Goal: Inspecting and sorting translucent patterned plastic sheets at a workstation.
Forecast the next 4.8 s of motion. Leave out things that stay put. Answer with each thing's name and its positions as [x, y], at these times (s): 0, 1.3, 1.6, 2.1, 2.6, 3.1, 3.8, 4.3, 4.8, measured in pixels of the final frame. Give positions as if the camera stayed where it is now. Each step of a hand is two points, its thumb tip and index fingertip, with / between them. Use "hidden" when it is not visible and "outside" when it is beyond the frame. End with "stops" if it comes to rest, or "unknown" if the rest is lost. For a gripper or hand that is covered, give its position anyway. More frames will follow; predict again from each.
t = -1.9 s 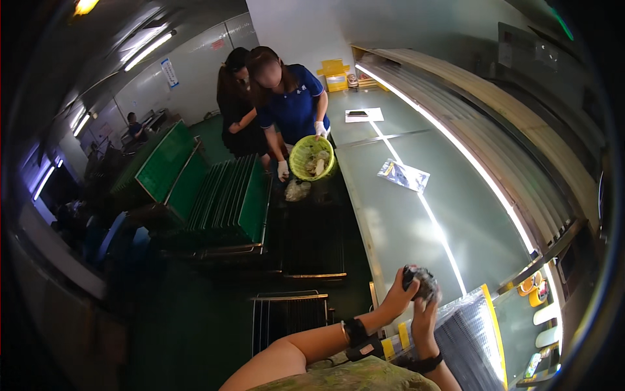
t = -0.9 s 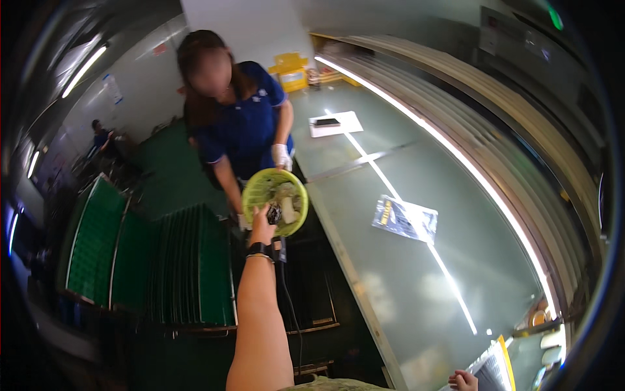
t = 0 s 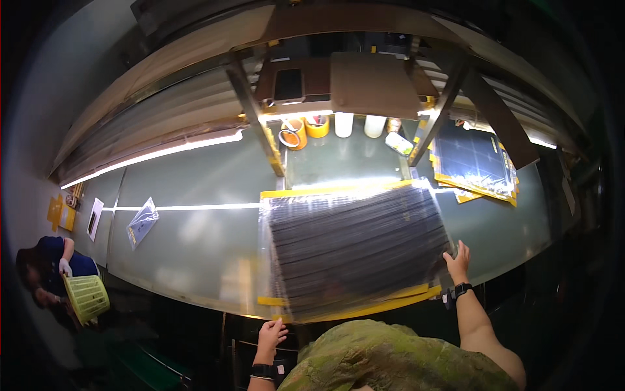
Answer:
translucent patterned plastic sheet: [356, 249] [343, 245] [342, 247] [335, 243] [344, 248] [358, 243] [360, 232] [363, 244] [359, 250]
left hand: [279, 320]/[279, 322] [431, 288]/[421, 266] [436, 273]/[421, 259] [438, 259]/[427, 245] [426, 266]/[424, 256] [429, 254]/[428, 255] [385, 231]/[392, 234] [410, 248]/[412, 246] [457, 271]/[456, 267]
right hand: [442, 256]/[457, 240] [430, 265]/[424, 265] [432, 259]/[428, 260] [429, 235]/[430, 241] [434, 243]/[435, 249] [451, 249]/[451, 254] [448, 267]/[451, 271] [467, 212]/[462, 205] [417, 200]/[416, 207]

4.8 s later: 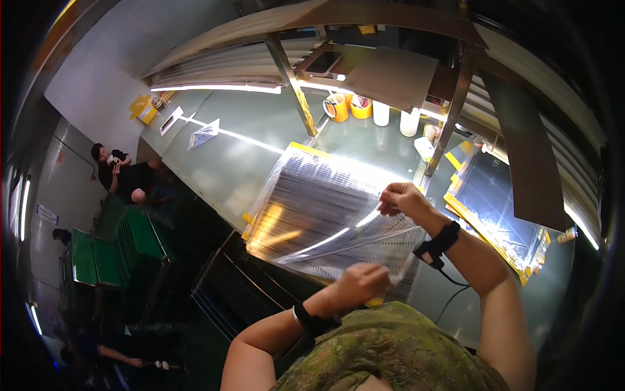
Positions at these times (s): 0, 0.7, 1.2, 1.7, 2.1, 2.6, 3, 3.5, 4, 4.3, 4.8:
translucent patterned plastic sheet: [332, 220] [316, 222] [343, 236] [338, 232] [322, 293] [287, 354] [268, 376] outside outside outside outside
left hand: [384, 286]/[384, 280] [364, 270]/[360, 244] [332, 269]/[340, 267] [332, 294]/[342, 291] [240, 289]/[198, 272] [238, 335]/[244, 323] [224, 356]/[228, 350] [255, 386]/[259, 376] outside outside outside
right hand: [384, 193]/[381, 200] [409, 236]/[400, 248] [397, 277]/[397, 270] [420, 224]/[416, 218] [332, 263]/[314, 272] [234, 335]/[231, 330] [237, 373]/[231, 378] outside [242, 361]/[246, 368] [330, 286]/[338, 298] [452, 283]/[446, 282]

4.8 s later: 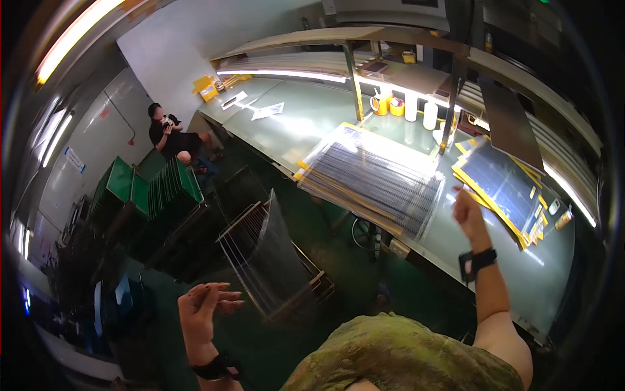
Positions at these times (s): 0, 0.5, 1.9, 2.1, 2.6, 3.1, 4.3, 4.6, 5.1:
translucent patterned plastic sheet: [269, 264] [232, 234] [342, 256] [350, 252] [340, 248] [357, 242] [335, 251] [322, 235] [368, 222]
left hand: [210, 286]/[222, 288] [98, 280]/[102, 262] [316, 253]/[317, 247] [317, 251]/[320, 246] [313, 242]/[315, 239] [329, 245]/[332, 241] [266, 269]/[255, 254] [261, 262]/[249, 242] [312, 227]/[319, 215]
right hand: [460, 193]/[455, 194] [351, 270]/[347, 277] [324, 247]/[313, 240] [321, 243]/[318, 238] [330, 239]/[327, 233] [321, 224]/[328, 226] [449, 225]/[449, 212] [417, 263]/[420, 239] [429, 234]/[427, 234]

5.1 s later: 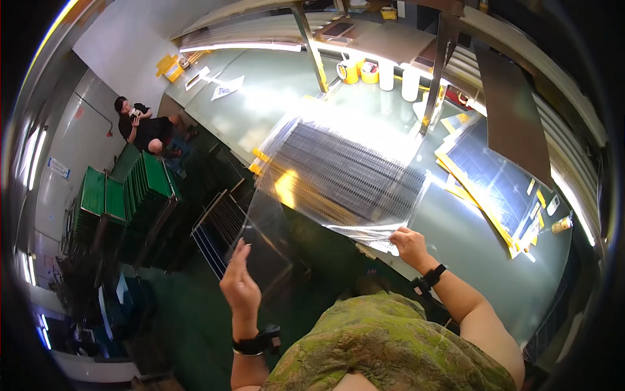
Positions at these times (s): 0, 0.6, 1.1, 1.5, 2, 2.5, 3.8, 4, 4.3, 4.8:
translucent patterned plastic sheet: [312, 239] [348, 163] [358, 158] [333, 145] [330, 165] [321, 138] [347, 162] [332, 175] [316, 187] [318, 185]
left hand: [240, 261]/[246, 247] [378, 219]/[373, 213] [376, 209]/[374, 207] [320, 170]/[316, 171] [300, 164]/[298, 163] [266, 128]/[268, 128] [337, 162]/[338, 159] [338, 167]/[336, 163] [336, 167]/[335, 159] [330, 159]/[327, 152]
right hand: [394, 240]/[392, 240] [398, 212]/[393, 211] [409, 210]/[409, 209] [444, 227]/[442, 225] [443, 174]/[427, 172] [432, 263]/[438, 257] [430, 187]/[426, 179] [364, 156]/[354, 141] [337, 159]/[337, 156] [344, 163]/[345, 158]

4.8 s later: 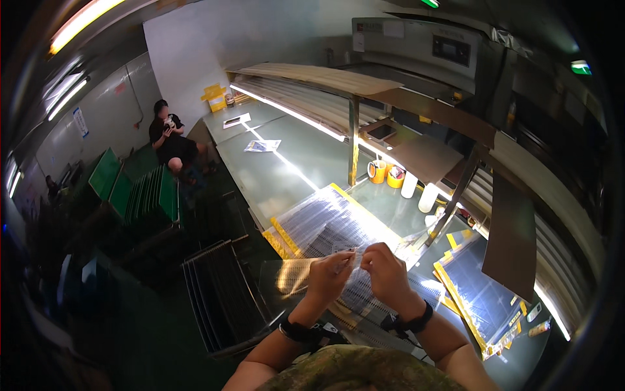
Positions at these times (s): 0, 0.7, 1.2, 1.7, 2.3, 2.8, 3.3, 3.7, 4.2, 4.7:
translucent patterned plastic sheet: [337, 279] [339, 264] [343, 264] [329, 237] [363, 192] [399, 307] [355, 277] [339, 282] [343, 278] [358, 279]
left hand: [353, 259]/[352, 252] [352, 262]/[353, 256] [293, 244]/[299, 245] [253, 193]/[261, 193] [299, 152]/[281, 118] [394, 282]/[409, 274] [393, 301]/[401, 296] [407, 296]/[410, 294] [412, 296]/[414, 293] [399, 263]/[403, 258]
right hand: [365, 266]/[367, 264] [388, 230]/[392, 232] [471, 240]/[474, 241] [555, 331]/[560, 323] [394, 382]/[408, 365] [410, 359]/[411, 357] [409, 296]/[412, 297] [415, 304]/[420, 297] [422, 308]/[427, 300] [425, 324]/[423, 325]

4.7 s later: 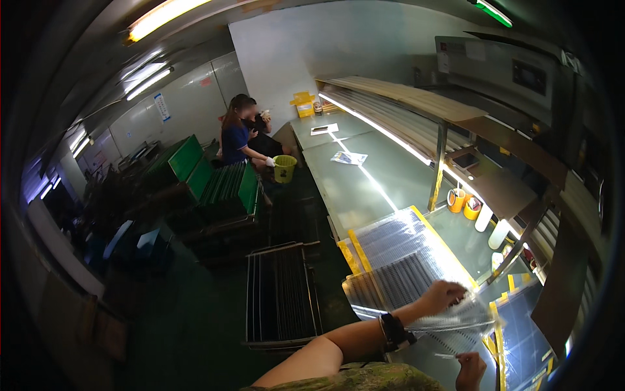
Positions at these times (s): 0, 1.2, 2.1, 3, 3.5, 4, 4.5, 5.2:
translucent patterned plastic sheet: [420, 303] [452, 303] [455, 352] [455, 346] [450, 335] [457, 334] [456, 330] [465, 331]
left hand: [460, 294]/[465, 290] [435, 268]/[438, 266] [450, 327]/[454, 328] [460, 323]/[461, 323] [460, 312]/[459, 312] [464, 313]/[467, 311] [466, 310]/[469, 306] [448, 303]/[456, 302]
right hand: [465, 359]/[462, 360] outside [480, 377]/[478, 376] [485, 340]/[479, 333] [474, 317]/[480, 311] [473, 315]/[474, 314] [469, 312]/[475, 308] [524, 352]/[523, 355]

